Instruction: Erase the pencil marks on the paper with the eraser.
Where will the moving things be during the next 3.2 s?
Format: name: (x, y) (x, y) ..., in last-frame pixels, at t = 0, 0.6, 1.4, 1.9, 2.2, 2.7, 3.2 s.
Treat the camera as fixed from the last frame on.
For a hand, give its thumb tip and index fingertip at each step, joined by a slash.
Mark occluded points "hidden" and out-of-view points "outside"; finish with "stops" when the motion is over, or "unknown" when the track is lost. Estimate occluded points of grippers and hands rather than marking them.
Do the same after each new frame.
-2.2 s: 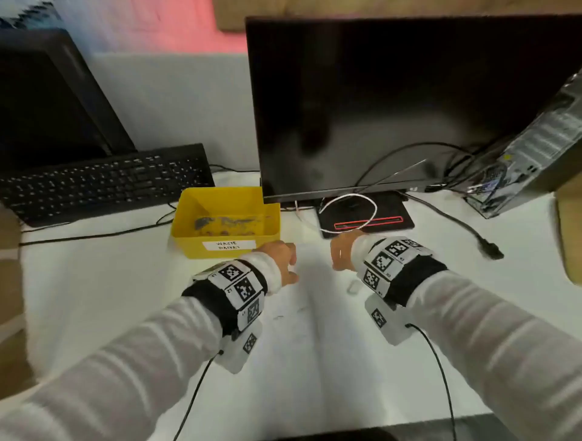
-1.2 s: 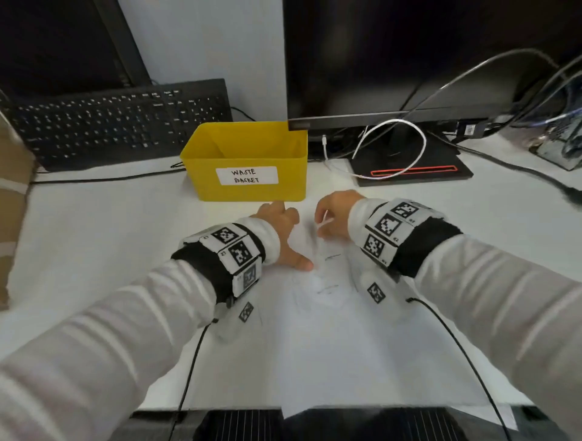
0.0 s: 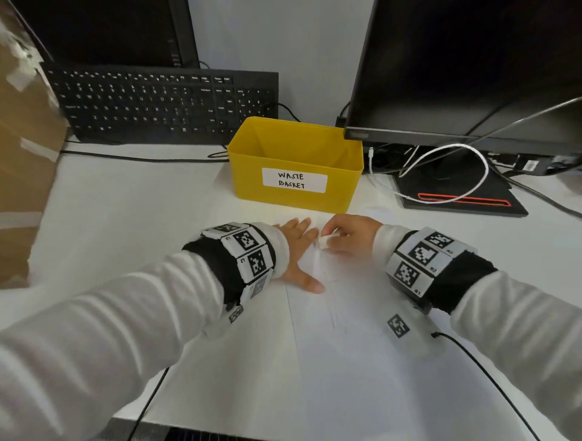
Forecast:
small white eraser: (326, 241) (324, 239) (329, 237) (324, 250) (330, 241) (339, 234) (320, 262)
white paper with pencil sketch: (373, 327) (374, 321) (369, 319) (367, 320) (366, 321) (363, 323) (358, 327)
left hand: (322, 289)/(316, 226) (321, 290)/(316, 225) (321, 290)/(315, 225) (319, 292)/(315, 226) (319, 291)/(315, 225) (321, 292)/(322, 229) (321, 302)/(327, 234)
right hand: (325, 239)/(320, 236) (319, 237)/(323, 235) (324, 237)/(330, 237) (322, 250)/(325, 249) (329, 240)/(330, 239) (334, 232)/(335, 230) (316, 261)/(320, 258)

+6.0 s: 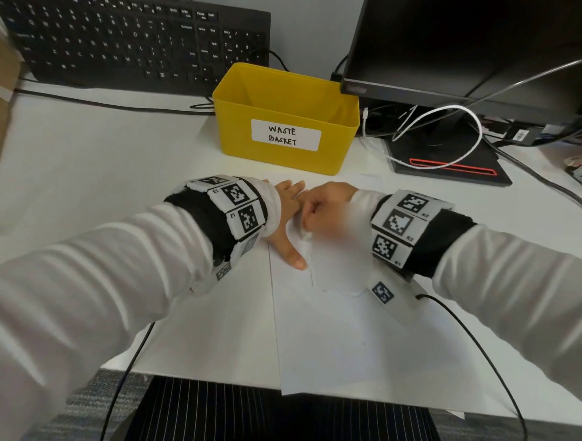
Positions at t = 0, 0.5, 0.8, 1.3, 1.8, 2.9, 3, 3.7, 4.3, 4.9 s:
small white eraser: (306, 234) (306, 249) (305, 243) (312, 247) (321, 273) (322, 270) (328, 278) (332, 282) (330, 234) (326, 244)
right hand: (315, 224)/(314, 207) (305, 242)/(310, 227) (303, 234)/(306, 226) (310, 243)/(313, 243) (317, 269)/(320, 265) (319, 268)/(323, 263) (321, 272)/(325, 270) (327, 279)/(332, 275) (327, 227)/(332, 231) (312, 225)/(317, 222)

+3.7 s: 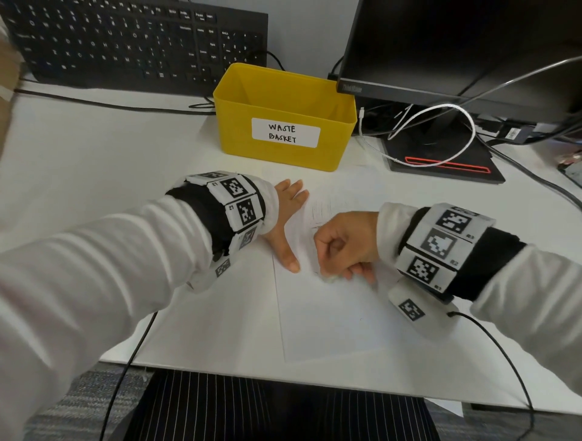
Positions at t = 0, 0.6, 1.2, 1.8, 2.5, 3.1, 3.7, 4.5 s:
small white eraser: (329, 276) (327, 230) (324, 240) (321, 250) (309, 219) (314, 242) (323, 194) (315, 195)
white paper with pencil sketch: (347, 255) (346, 258) (347, 257) (346, 258) (346, 257) (347, 259) (363, 262) (362, 268)
left hand: (293, 265)/(304, 186) (295, 266)/(306, 187) (302, 258)/(307, 189) (302, 258)/(306, 188) (303, 259)/(310, 190) (303, 259)/(305, 185) (309, 245)/(303, 184) (306, 247)/(302, 186)
right hand: (325, 274)/(330, 269) (325, 224)/(329, 226) (309, 222)/(315, 218) (319, 246)/(321, 240) (308, 218)/(312, 213) (313, 241)/(317, 237) (323, 191)/(324, 190) (312, 196)/(318, 195)

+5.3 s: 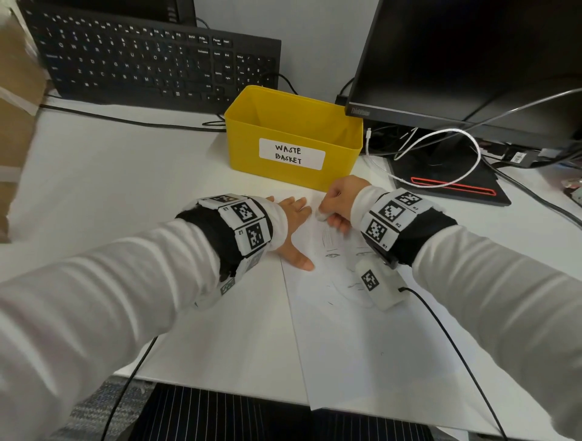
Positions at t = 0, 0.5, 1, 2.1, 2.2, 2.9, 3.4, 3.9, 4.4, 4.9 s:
small white eraser: (322, 216) (319, 225) (318, 247) (321, 253) (322, 255) (333, 267) (336, 254) (334, 293) (337, 292) (330, 281)
left hand: (311, 266)/(309, 203) (310, 269)/(309, 204) (309, 269)/(310, 204) (309, 271)/(309, 205) (309, 270)/(309, 203) (309, 269)/(308, 204) (314, 276)/(316, 211) (309, 285)/(313, 211) stops
right hand: (320, 216)/(325, 213) (318, 222)/(323, 219) (318, 247)/(323, 242) (319, 252)/(322, 247) (319, 254)/(322, 248) (329, 260)/(333, 262) (335, 250)/(338, 251) (328, 289)/(333, 286) (331, 285)/(337, 283) (328, 276)/(330, 273)

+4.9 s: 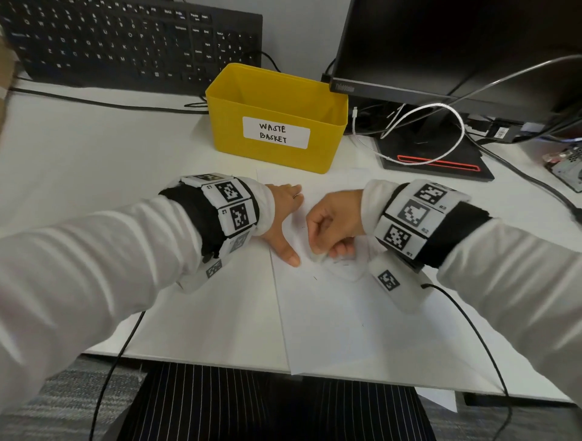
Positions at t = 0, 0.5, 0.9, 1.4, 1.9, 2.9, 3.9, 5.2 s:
small white eraser: (318, 256) (316, 250) (328, 279) (326, 265) (330, 220) (322, 190) (348, 194) (343, 192)
right hand: (316, 252)/(318, 249) (314, 251)/(318, 245) (325, 276)/(327, 270) (323, 265)/(327, 258) (328, 215)/(329, 218) (318, 190)/(324, 186) (341, 194)/(350, 189) (340, 184)/(339, 185)

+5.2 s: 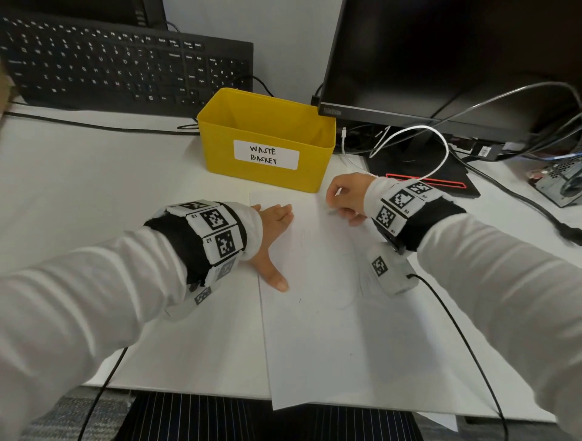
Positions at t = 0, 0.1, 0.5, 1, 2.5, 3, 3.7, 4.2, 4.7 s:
small white eraser: (333, 211) (335, 213) (337, 219) (338, 218) (342, 222) (354, 234) (353, 232) (356, 236) (357, 240)
left hand: (284, 285)/(290, 208) (284, 285)/(290, 209) (285, 286)/(291, 209) (285, 286)/(290, 209) (299, 279)/(297, 210) (297, 278)/(297, 211) (298, 279)/(298, 211) (301, 285)/(308, 218) (297, 287)/(306, 218)
right hand: (330, 204)/(329, 204) (333, 206)/(331, 207) (334, 212)/(334, 213) (335, 212)/(337, 213) (343, 218)/(338, 220) (347, 229)/(346, 228) (348, 232)/(348, 233) (356, 232)/(355, 234) (355, 235)/(352, 236)

